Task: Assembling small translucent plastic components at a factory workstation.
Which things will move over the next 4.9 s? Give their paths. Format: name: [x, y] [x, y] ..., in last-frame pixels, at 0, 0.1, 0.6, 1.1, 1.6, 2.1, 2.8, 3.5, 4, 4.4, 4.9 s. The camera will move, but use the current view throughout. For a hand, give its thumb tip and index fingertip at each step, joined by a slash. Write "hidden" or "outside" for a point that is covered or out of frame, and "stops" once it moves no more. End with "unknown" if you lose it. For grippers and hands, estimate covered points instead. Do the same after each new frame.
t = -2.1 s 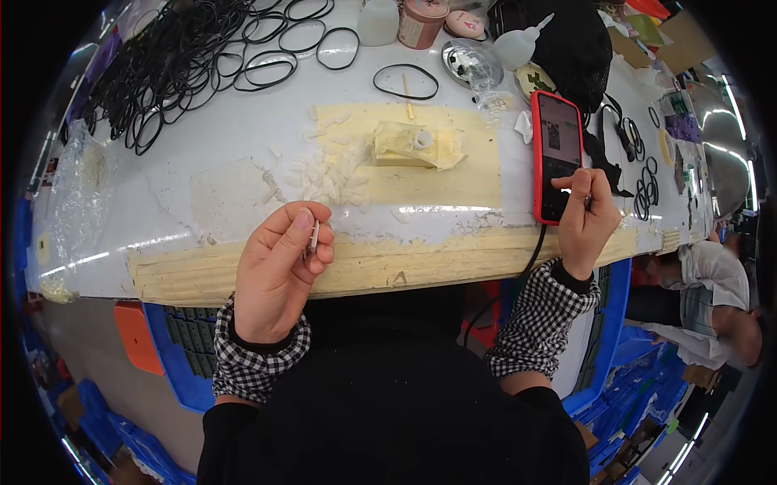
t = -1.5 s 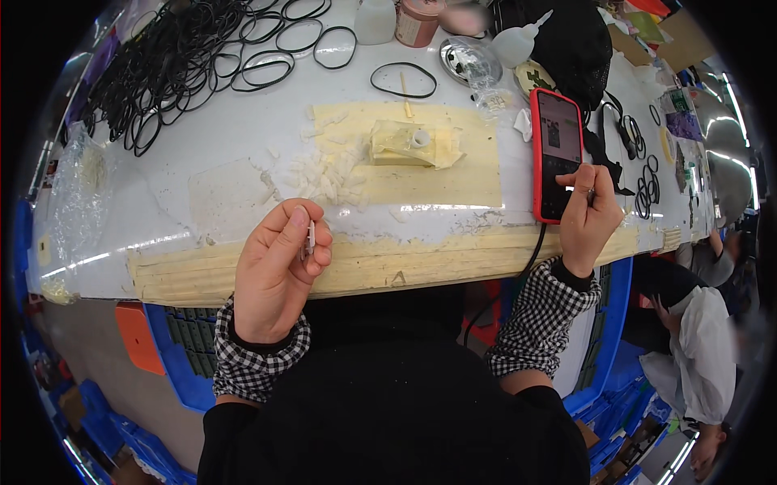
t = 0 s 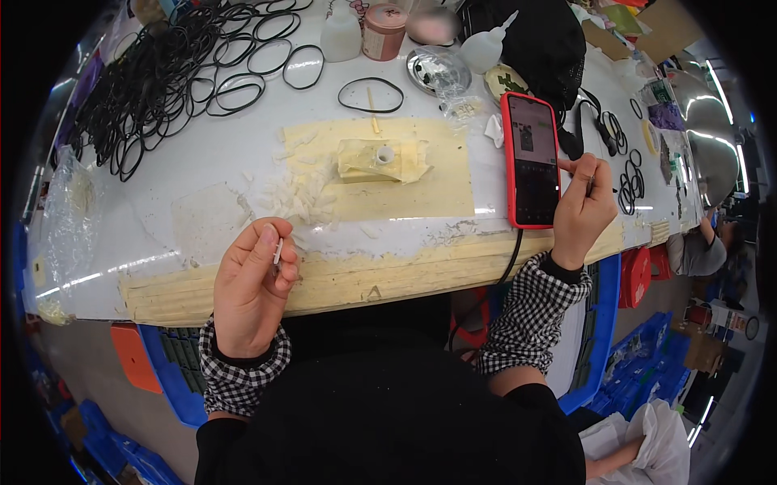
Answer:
small metal blade tool: [589, 188] [586, 185] [586, 184] [587, 185] [577, 173] [549, 154] [561, 163] [462, 263] [365, 241] [372, 245] [380, 305]
small bunch of translucent plastic pieces: [278, 252] [281, 251] [282, 253] [284, 254] [280, 254] [278, 253] [276, 251] [274, 250] [240, 243] [264, 246] [282, 259]
right hand: [587, 155]/[577, 169] [585, 152]/[575, 167] [582, 152]/[572, 166] [587, 153]/[575, 171] [551, 151]/[574, 152] [512, 157]/[561, 137] [525, 158]/[574, 143] [417, 226]/[428, 222] [362, 231]/[362, 222] [349, 223]/[356, 212] [334, 266]/[333, 231]

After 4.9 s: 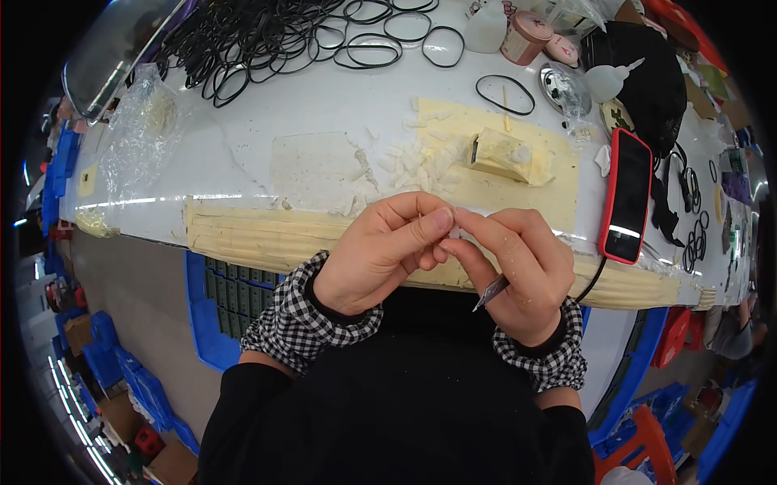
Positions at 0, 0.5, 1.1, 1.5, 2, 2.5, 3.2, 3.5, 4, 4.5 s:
small metal blade tool: [492, 291] [464, 228] [456, 229] [455, 230] [454, 233] [454, 232] [452, 236] [453, 236] [592, 242] [493, 227]
small bunch of translucent plastic pieces: [397, 223] [417, 243] hidden hidden hidden hidden hidden hidden hidden hidden
small translucent plastic piece: [454, 230] [438, 231] [436, 232] [434, 233] [433, 236] [433, 237] [433, 237] [433, 237] [420, 212] [410, 212]
left hand: [439, 206]/[454, 222] [429, 203]/[437, 223] [424, 207]/[435, 223] stops
right hand: [454, 243]/[469, 209] [433, 249]/[472, 230] [429, 248]/[475, 234] [426, 248]/[476, 235] [429, 251]/[476, 236] [427, 250]/[471, 236] [428, 254]/[472, 237] [428, 254]/[474, 239] [561, 220]/[570, 219] [489, 233]/[497, 223]

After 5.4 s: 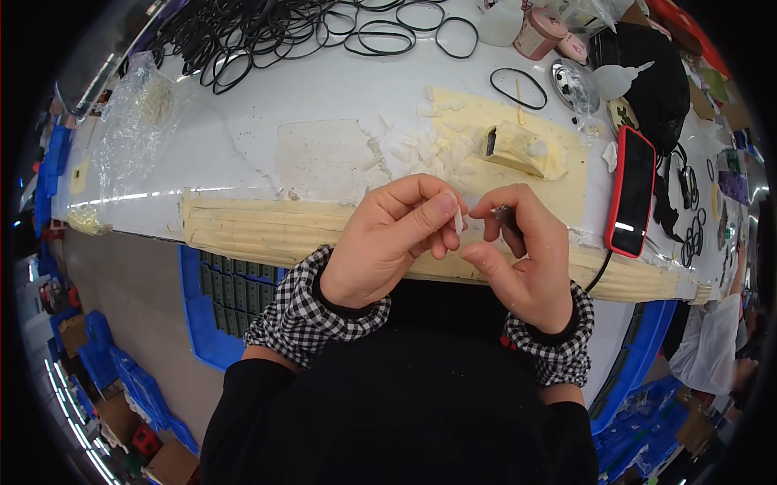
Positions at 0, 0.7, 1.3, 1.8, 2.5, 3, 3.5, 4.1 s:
small metal blade tool: [504, 216] [470, 224] [469, 224] [469, 225] [469, 227] [467, 229] [473, 218] [486, 206]
small translucent plastic piece: [459, 221] [456, 225] [453, 229] [452, 229] [452, 230] [451, 232] [362, 203] hidden
right hand: [465, 235]/[484, 220] [444, 242]/[480, 227] [443, 242]/[481, 228] [445, 242]/[484, 229] [445, 247]/[484, 232] [446, 245]/[482, 229] [468, 225]/[472, 213] [456, 205]/[464, 200]

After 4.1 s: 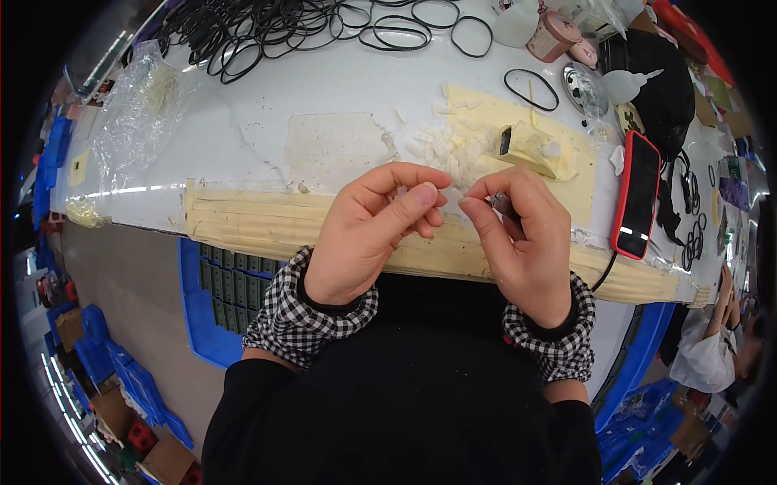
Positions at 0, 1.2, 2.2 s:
small metal blade tool: [501, 204] [470, 220] [468, 226]
small translucent plastic piece: [460, 194] [451, 224] [450, 230]
left hand: [420, 185]/[443, 179] [437, 190]/[448, 211] [442, 198]/[450, 213]
right hand: [471, 202]/[480, 197] [448, 236]/[485, 220] [445, 243]/[483, 225]

